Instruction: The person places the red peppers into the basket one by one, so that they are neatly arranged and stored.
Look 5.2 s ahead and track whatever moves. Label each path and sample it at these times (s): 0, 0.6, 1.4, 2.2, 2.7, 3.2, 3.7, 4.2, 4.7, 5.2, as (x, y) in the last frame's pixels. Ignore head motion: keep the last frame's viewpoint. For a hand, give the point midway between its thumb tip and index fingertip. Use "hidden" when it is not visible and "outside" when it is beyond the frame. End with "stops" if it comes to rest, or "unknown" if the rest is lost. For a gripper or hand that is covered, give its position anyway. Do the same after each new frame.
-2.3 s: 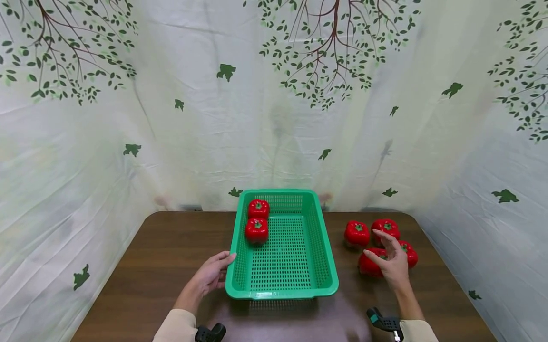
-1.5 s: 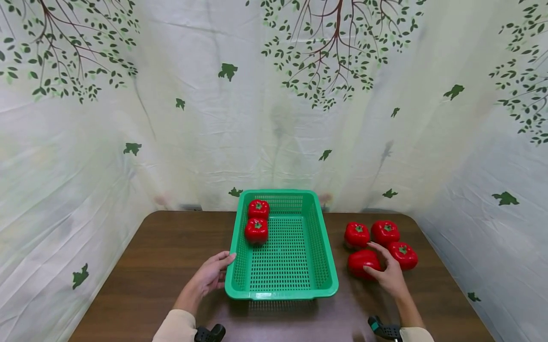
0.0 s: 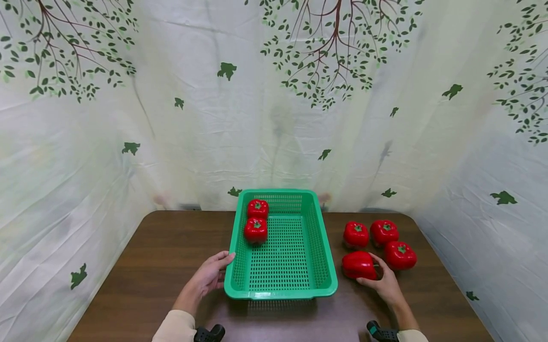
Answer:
red bell pepper: (359, 265) (359, 261) (359, 253) (352, 236) (333, 230) (310, 231) (296, 234) (282, 239) (270, 243) (261, 247)
right hand: (355, 264) (356, 258) (357, 248) (348, 231) (327, 225) (304, 225) (290, 229) (273, 236) (262, 241) (254, 245)

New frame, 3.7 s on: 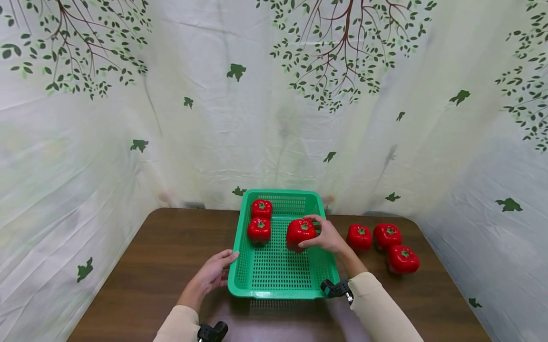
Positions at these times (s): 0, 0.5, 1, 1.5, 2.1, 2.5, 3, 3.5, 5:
red bell pepper: (301, 235) (287, 239) (274, 243) (265, 246) (260, 252) (258, 254) stops
right hand: (294, 230) (278, 236) (266, 241) (258, 244) (252, 251) (250, 253) (249, 253) (249, 252) (292, 233)

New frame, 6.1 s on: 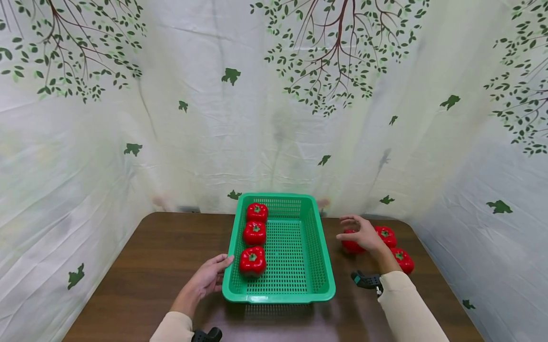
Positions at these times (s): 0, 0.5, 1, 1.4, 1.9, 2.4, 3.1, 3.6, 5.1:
red bell pepper: (353, 241) (353, 241) (353, 241) (353, 241) (353, 239) (351, 238) (347, 233) (347, 229) (338, 215)
right hand: (331, 226) (341, 225) (342, 229) (343, 233) (343, 236) (342, 237) (337, 231) (337, 226) (327, 212)

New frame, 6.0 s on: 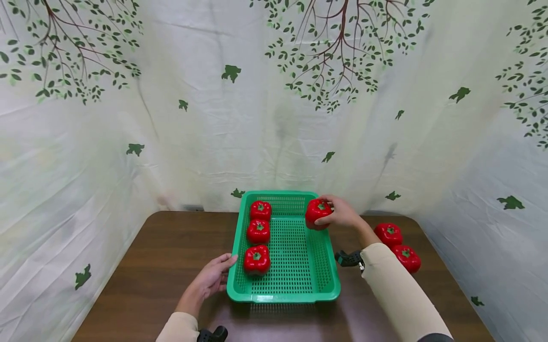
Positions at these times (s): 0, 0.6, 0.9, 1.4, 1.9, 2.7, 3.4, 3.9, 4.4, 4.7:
red bell pepper: (319, 214) (311, 218) (304, 221) (298, 221) (293, 217) (286, 214) stops
right hand: (309, 210) (301, 214) (294, 217) (288, 217) (283, 215) (278, 212) stops

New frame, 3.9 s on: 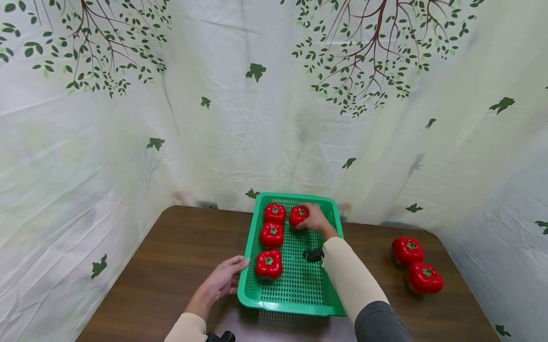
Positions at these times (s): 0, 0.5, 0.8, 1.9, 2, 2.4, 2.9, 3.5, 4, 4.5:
right hand: (290, 216) (292, 214) (293, 216) (305, 232) (309, 234) (320, 239) (343, 244) (374, 250) (397, 254) (409, 258)

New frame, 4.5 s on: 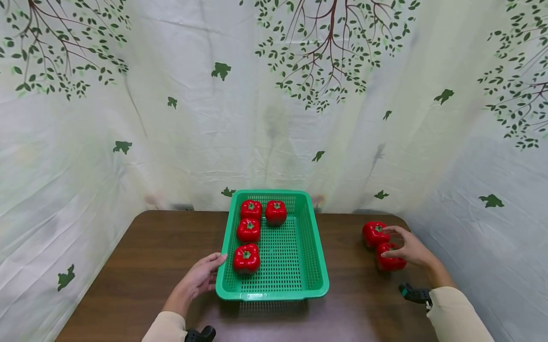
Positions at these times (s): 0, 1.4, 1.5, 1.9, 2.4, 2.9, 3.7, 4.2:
red bell pepper: (390, 257) (389, 255) (389, 255) (389, 256) (387, 256) (382, 258) (373, 257) (366, 254)
right hand: (374, 241) (378, 255) (379, 256) (379, 257) (375, 256) (371, 256) (362, 255) (355, 250)

